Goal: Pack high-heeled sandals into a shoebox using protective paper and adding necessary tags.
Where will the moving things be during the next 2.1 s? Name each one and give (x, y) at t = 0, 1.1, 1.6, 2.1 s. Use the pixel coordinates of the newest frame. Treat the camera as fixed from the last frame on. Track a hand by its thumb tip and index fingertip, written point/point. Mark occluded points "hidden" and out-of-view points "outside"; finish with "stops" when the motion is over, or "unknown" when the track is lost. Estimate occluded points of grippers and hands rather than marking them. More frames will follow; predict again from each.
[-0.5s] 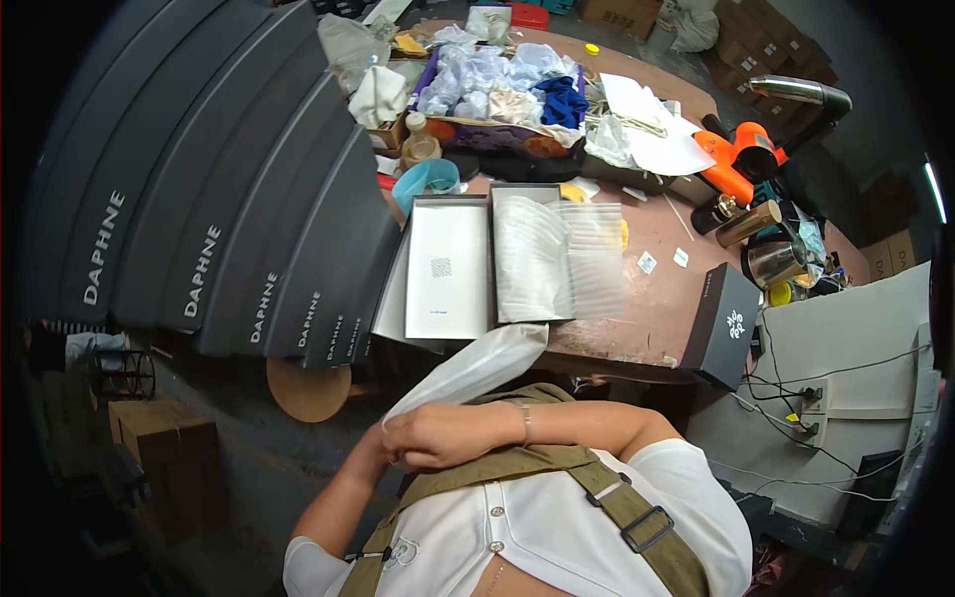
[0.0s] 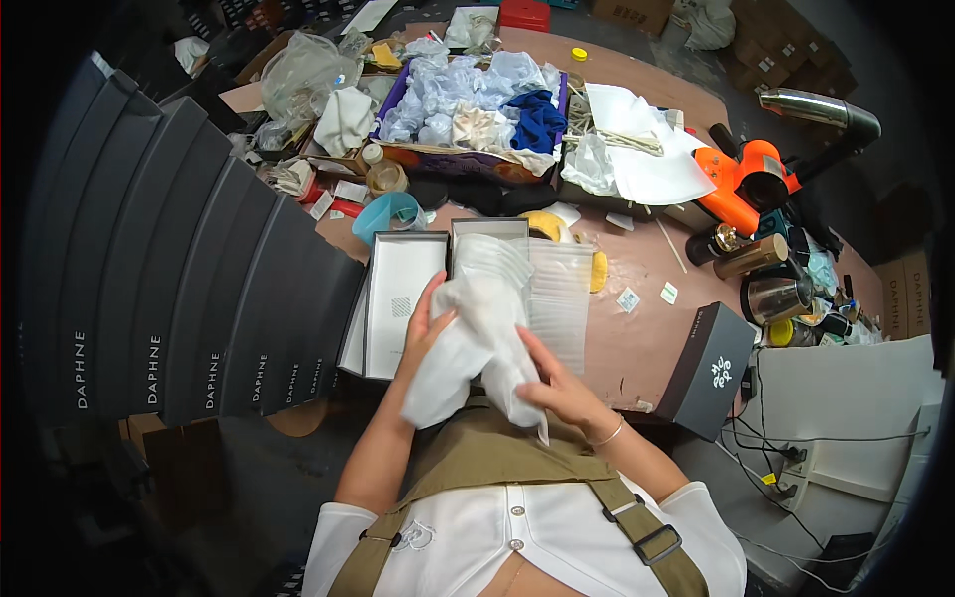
translucent ribbed protective paper: (549, 296) (488, 298) stops
small white and blue tag: hidden (560, 321) (560, 321) (535, 310)
left hand: (452, 320)/(441, 283) (455, 359)/(446, 351) (437, 395)/(429, 371) (448, 355)/(428, 340)
right hand: (514, 391)/(511, 329) (504, 324)/(496, 294) (488, 333)/(482, 308) (539, 321)/(543, 307)

